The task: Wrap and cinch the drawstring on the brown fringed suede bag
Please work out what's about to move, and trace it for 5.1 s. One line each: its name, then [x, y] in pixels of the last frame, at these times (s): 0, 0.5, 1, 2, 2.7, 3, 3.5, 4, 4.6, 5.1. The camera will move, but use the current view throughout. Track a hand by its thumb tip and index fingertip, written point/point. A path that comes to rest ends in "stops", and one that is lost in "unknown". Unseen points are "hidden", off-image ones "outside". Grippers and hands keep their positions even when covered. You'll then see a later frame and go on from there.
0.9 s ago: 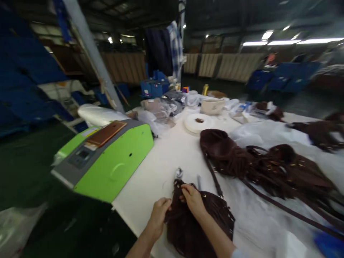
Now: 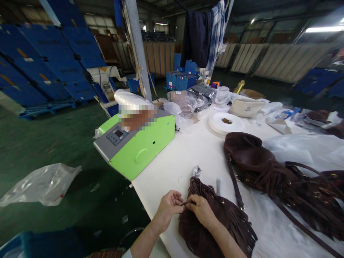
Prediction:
brown fringed suede bag: [214, 224] [215, 227] [214, 226] [215, 228] [215, 229] [212, 229] [215, 231] [219, 234] [211, 235] [213, 235]
left hand: [183, 211]/[181, 198] [183, 199]/[178, 192] [182, 209]/[178, 199] [186, 220]/[185, 214] [198, 254]/[206, 230] [176, 215]/[186, 215] [193, 232]/[198, 234] [196, 218]/[188, 197] [190, 240]/[181, 225] [197, 235]/[202, 233]
right hand: [187, 205]/[188, 208] [185, 208]/[187, 210] [189, 202]/[190, 206] [193, 213]/[189, 214] outside/[219, 240] outside/[221, 244] outside/[214, 253] [227, 241]/[226, 235] [221, 253]/[221, 235] outside/[212, 254]

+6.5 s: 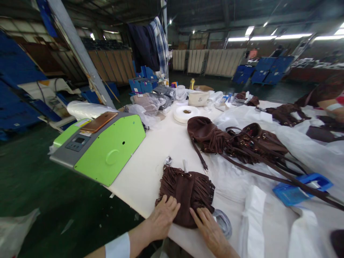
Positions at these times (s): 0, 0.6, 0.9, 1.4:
left hand: [175, 223]/[183, 204] [185, 228]/[188, 204] [187, 223]/[194, 215] [184, 217]/[191, 212]
right hand: [205, 222]/[191, 209] [201, 213]/[194, 207] [200, 212]/[191, 199] [196, 211]/[186, 195]

